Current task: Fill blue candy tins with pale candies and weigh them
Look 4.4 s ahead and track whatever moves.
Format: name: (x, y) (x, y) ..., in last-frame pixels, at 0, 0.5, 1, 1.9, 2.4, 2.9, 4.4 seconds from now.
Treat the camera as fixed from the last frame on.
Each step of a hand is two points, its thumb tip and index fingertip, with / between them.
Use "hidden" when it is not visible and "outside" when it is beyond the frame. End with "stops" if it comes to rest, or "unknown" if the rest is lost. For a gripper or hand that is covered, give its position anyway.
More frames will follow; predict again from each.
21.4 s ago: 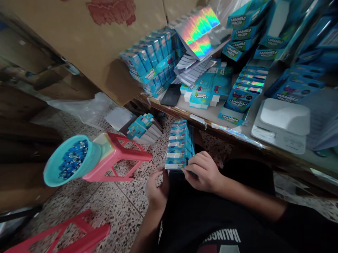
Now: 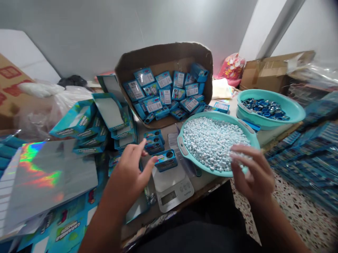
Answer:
left hand: (155, 157)/(149, 139) (95, 185)/(97, 177) (130, 185)/(125, 168) (142, 166)/(136, 152) (134, 165)/(137, 162) unknown
right hand: (232, 163)/(228, 157) (201, 182)/(195, 176) (199, 182)/(198, 180) (204, 149)/(199, 150) (205, 146)/(205, 150) (206, 146)/(205, 148) (170, 148)/(166, 151)

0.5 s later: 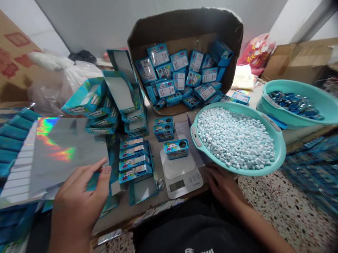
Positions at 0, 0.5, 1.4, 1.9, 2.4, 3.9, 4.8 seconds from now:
left hand: (107, 167)/(109, 159) (140, 170)/(135, 153) (153, 152)/(147, 138) (145, 151)/(147, 148) unknown
right hand: (211, 176)/(204, 168) (209, 175)/(207, 173) (220, 142)/(214, 143) (221, 140)/(220, 144) (222, 139)/(219, 142) (185, 138)/(180, 140) (219, 143)/(210, 137)

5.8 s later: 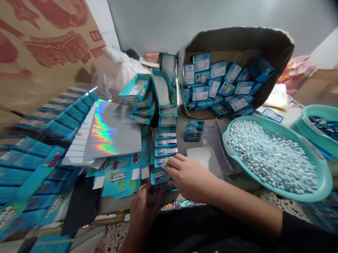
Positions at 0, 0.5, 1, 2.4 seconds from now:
blue candy tin: (193, 133) (193, 133) (191, 134) (209, 154)
left hand: (159, 190)/(154, 185) (158, 188)/(152, 185) (157, 192)/(156, 191) (152, 190)/(153, 191)
right hand: (171, 180)/(166, 174) (189, 144)/(186, 133) (197, 139)/(190, 130) (235, 160)/(223, 149)

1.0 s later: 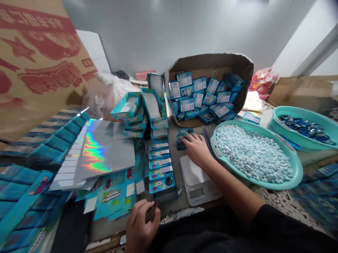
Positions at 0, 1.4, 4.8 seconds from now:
blue candy tin: (183, 142) (200, 159) (200, 159)
stack of holographic sticker sheets: (103, 150) (103, 150) (75, 89)
left hand: (154, 204)/(153, 203) (149, 203)/(150, 203) (97, 114)/(100, 113)
right hand: (188, 146)/(182, 138) (220, 160)/(209, 151) (251, 152)/(250, 149)

